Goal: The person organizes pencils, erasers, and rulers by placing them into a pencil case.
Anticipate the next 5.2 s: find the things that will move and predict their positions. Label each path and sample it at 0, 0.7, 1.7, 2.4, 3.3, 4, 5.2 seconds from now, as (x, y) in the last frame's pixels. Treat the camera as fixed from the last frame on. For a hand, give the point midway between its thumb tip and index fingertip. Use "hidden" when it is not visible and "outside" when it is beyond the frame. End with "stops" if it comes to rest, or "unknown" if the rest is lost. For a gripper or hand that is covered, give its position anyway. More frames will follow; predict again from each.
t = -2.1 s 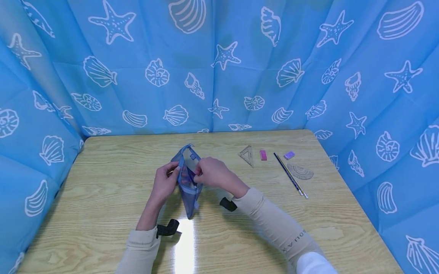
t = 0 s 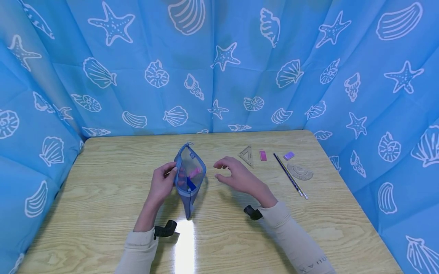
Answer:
pink eraser: (263, 155) (263, 155) (263, 155) (262, 156) (261, 156) (259, 158) (237, 164)
right hand: (218, 170) (247, 168) (267, 157) (263, 156) (263, 157) (260, 157) (240, 164)

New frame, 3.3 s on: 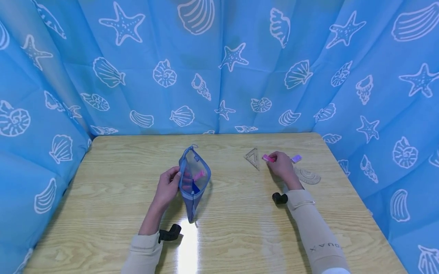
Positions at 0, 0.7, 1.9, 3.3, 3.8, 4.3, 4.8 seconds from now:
pink eraser: (268, 158) (265, 160) (244, 165) (206, 160) (201, 162) (204, 162) hidden
right hand: (270, 159) (266, 159) (246, 166) (210, 161) (206, 163) (205, 161) (210, 161)

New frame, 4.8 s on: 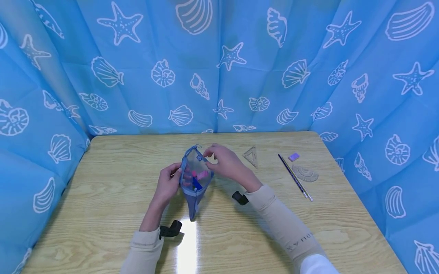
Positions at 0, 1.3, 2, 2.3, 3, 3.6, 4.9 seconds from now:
clear triangle ruler: (251, 156) (251, 156) (249, 155) (249, 154) (247, 152) (243, 151) (243, 155)
right hand: (209, 160) (242, 162) (252, 158) (254, 156) (251, 153) stops

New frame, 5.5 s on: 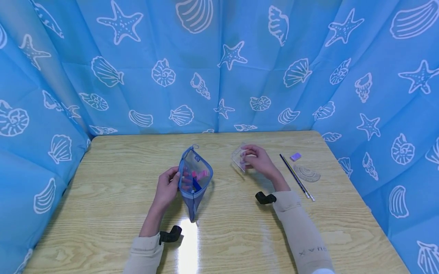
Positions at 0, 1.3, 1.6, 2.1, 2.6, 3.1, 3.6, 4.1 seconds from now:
clear triangle ruler: (239, 158) (221, 161) (215, 163) (207, 164) (202, 166) (196, 168) (194, 173) hidden
right hand: (245, 152) (226, 155) (221, 156) (214, 160) (210, 163) (206, 165) (203, 169) (223, 163)

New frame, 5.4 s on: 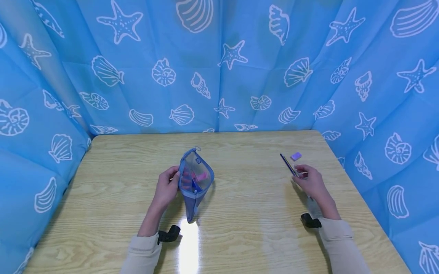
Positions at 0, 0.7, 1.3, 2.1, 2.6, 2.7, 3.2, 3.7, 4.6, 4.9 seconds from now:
yellow pencil: (294, 170) (297, 177) (297, 179) (300, 178) (295, 175) (294, 176) (275, 179) (255, 179) (226, 166) (220, 164)
dark blue pencil: (290, 169) (290, 169) (290, 169) (287, 180) (283, 181) stops
right hand: (294, 170) (296, 174) (296, 177) (299, 173) (296, 167) (294, 167) (278, 168) (258, 168) (230, 157) (225, 155)

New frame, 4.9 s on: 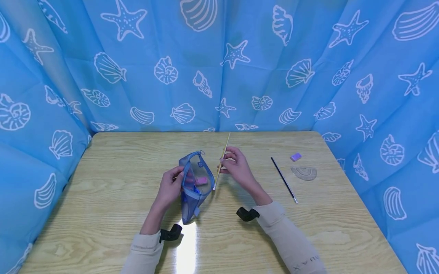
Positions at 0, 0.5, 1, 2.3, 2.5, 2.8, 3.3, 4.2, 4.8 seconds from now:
yellow pencil: (222, 161) (214, 154) (203, 158) (200, 168) (199, 168) (199, 169) (200, 169) (200, 173) (195, 179)
right hand: (226, 154) (219, 148) (208, 154) (203, 167) stops

